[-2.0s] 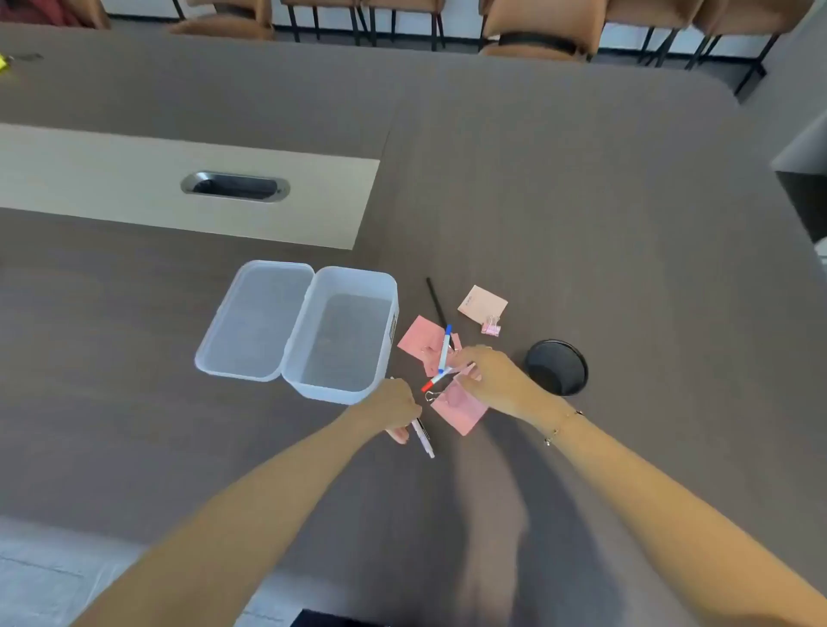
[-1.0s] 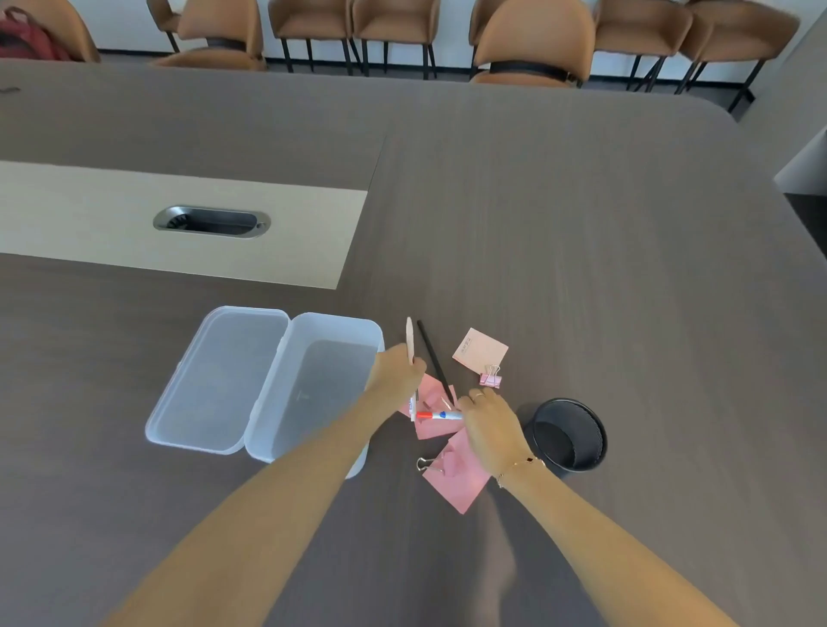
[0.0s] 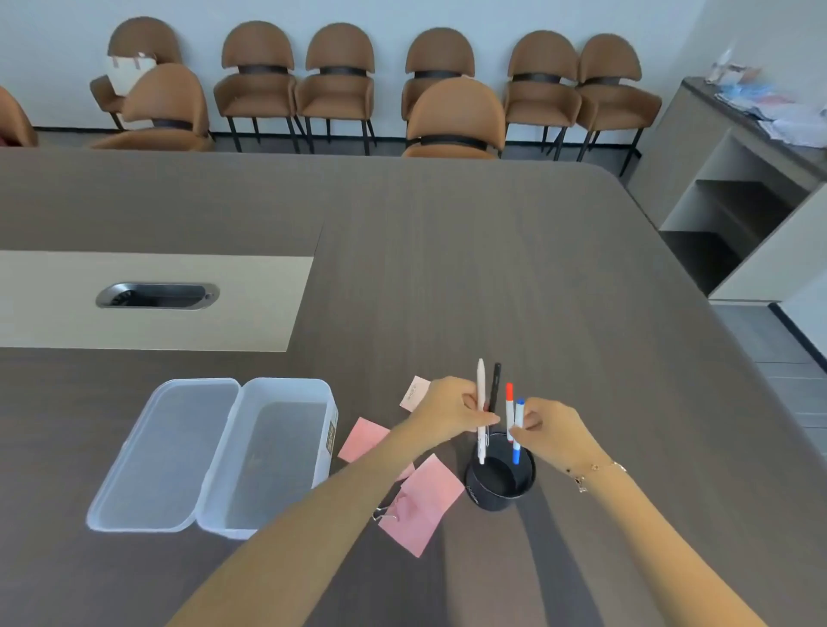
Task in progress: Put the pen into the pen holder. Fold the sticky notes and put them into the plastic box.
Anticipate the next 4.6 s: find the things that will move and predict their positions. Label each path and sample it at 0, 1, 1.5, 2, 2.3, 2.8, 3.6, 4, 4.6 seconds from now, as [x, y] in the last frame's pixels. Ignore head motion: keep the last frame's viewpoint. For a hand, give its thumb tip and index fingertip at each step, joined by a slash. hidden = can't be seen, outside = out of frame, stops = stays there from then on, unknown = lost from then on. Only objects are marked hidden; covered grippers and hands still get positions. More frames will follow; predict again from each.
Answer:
white pen: [481, 411] [482, 456] stops
black pen: [492, 398] [505, 438] stops
red-capped marker: [509, 411] [491, 467] stops
blue-capped marker: [518, 430] [507, 461] stops
pale pink sticky note: [416, 394] [416, 394] [418, 395] [413, 385] [422, 410] [421, 495] [407, 511] [414, 425] [393, 415]
salmon pink sticky note: [368, 443] [385, 456] [386, 454] [385, 450] [390, 457] [371, 437] [363, 428] [367, 408] [395, 426]
large pink sticky note: [421, 504] [421, 504] [421, 504] [421, 504] [421, 504] [421, 504] [405, 541] [407, 443] [395, 430]
left hand: [496, 420]/[484, 418] [362, 444]/[366, 437] [368, 443]/[351, 422] [372, 439]/[369, 438] [392, 463]/[374, 431] [368, 438]/[356, 419] [360, 423]/[356, 411] [364, 403]/[371, 396] [377, 420]/[372, 412]
right hand: [519, 429]/[521, 432] [498, 382]/[492, 376] [427, 407]/[438, 380] [426, 385]/[427, 375] [434, 412]/[433, 411] [429, 490]/[438, 470] [420, 523]/[432, 500] [421, 436]/[416, 423] [411, 432]/[412, 418]

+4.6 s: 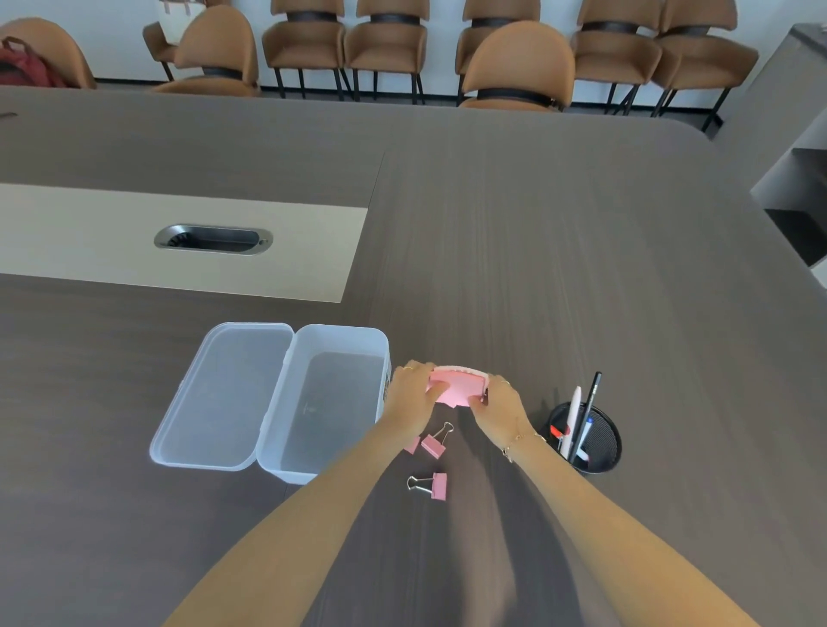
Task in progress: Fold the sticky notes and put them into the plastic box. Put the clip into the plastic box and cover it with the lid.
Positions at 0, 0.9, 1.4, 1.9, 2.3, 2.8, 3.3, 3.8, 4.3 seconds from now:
pale pink sticky note: [459, 375] [435, 326] hidden hidden hidden hidden hidden hidden hidden
salmon pink sticky note: [457, 387] [436, 346] [337, 362] [337, 371] stops
large pink sticky note: [459, 390] [436, 348] hidden hidden hidden hidden hidden hidden hidden
pink binder clip: [494, 392] [494, 392] [494, 392] [494, 392] [492, 401] [489, 413] [457, 396] [420, 377] [376, 354]
pink binder clip: [433, 486] [433, 486] [433, 486] [433, 486] [433, 486] [433, 486] [450, 467] [468, 447] hidden
pink binder clip: [435, 443] [435, 443] [435, 443] [435, 443] [435, 443] [435, 443] [446, 435] [457, 405] [323, 385]
left hand: [440, 379]/[433, 370] [420, 345]/[414, 340] [311, 369]/[309, 373] [323, 365]/[330, 364] [443, 386]/[452, 375] [428, 484]/[427, 426] [429, 441]/[431, 431] [449, 408]/[442, 404] [340, 399]/[317, 402]
right hand: [476, 394]/[476, 380] [453, 348]/[452, 346] [361, 380]/[360, 367] [365, 362]/[356, 349] [477, 380]/[483, 357] [494, 414]/[495, 404] [445, 476]/[455, 444] [462, 451]/[470, 429] [363, 369]/[363, 340]

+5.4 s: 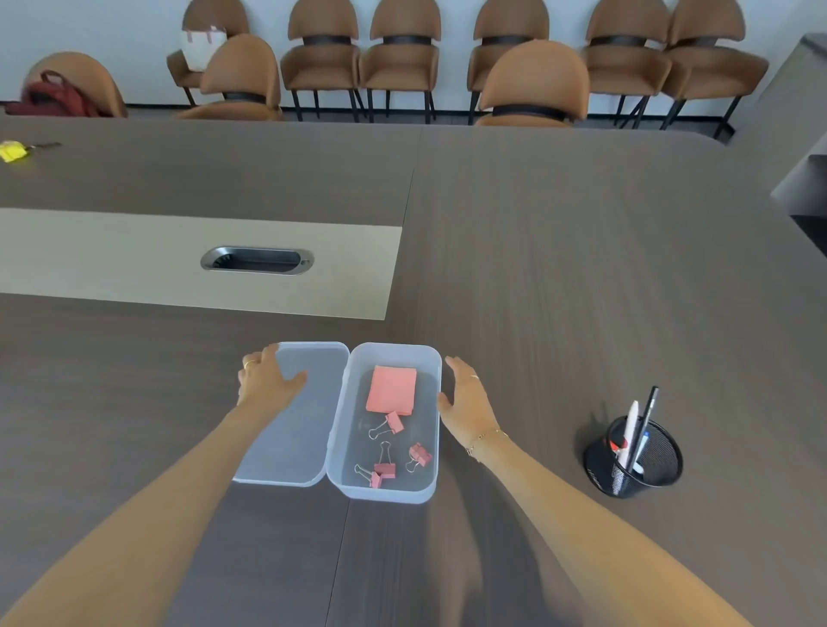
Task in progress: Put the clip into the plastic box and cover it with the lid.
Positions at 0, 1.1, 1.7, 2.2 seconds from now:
translucent plastic box lid: [295, 414] [386, 411] stops
left hand: [304, 373]/[277, 344] [377, 332]/[358, 360] [401, 399]/[364, 367] [400, 396]/[363, 368]
right hand: [442, 391]/[446, 357] [457, 378]/[452, 397] [434, 413]/[435, 414] [433, 409]/[435, 412]

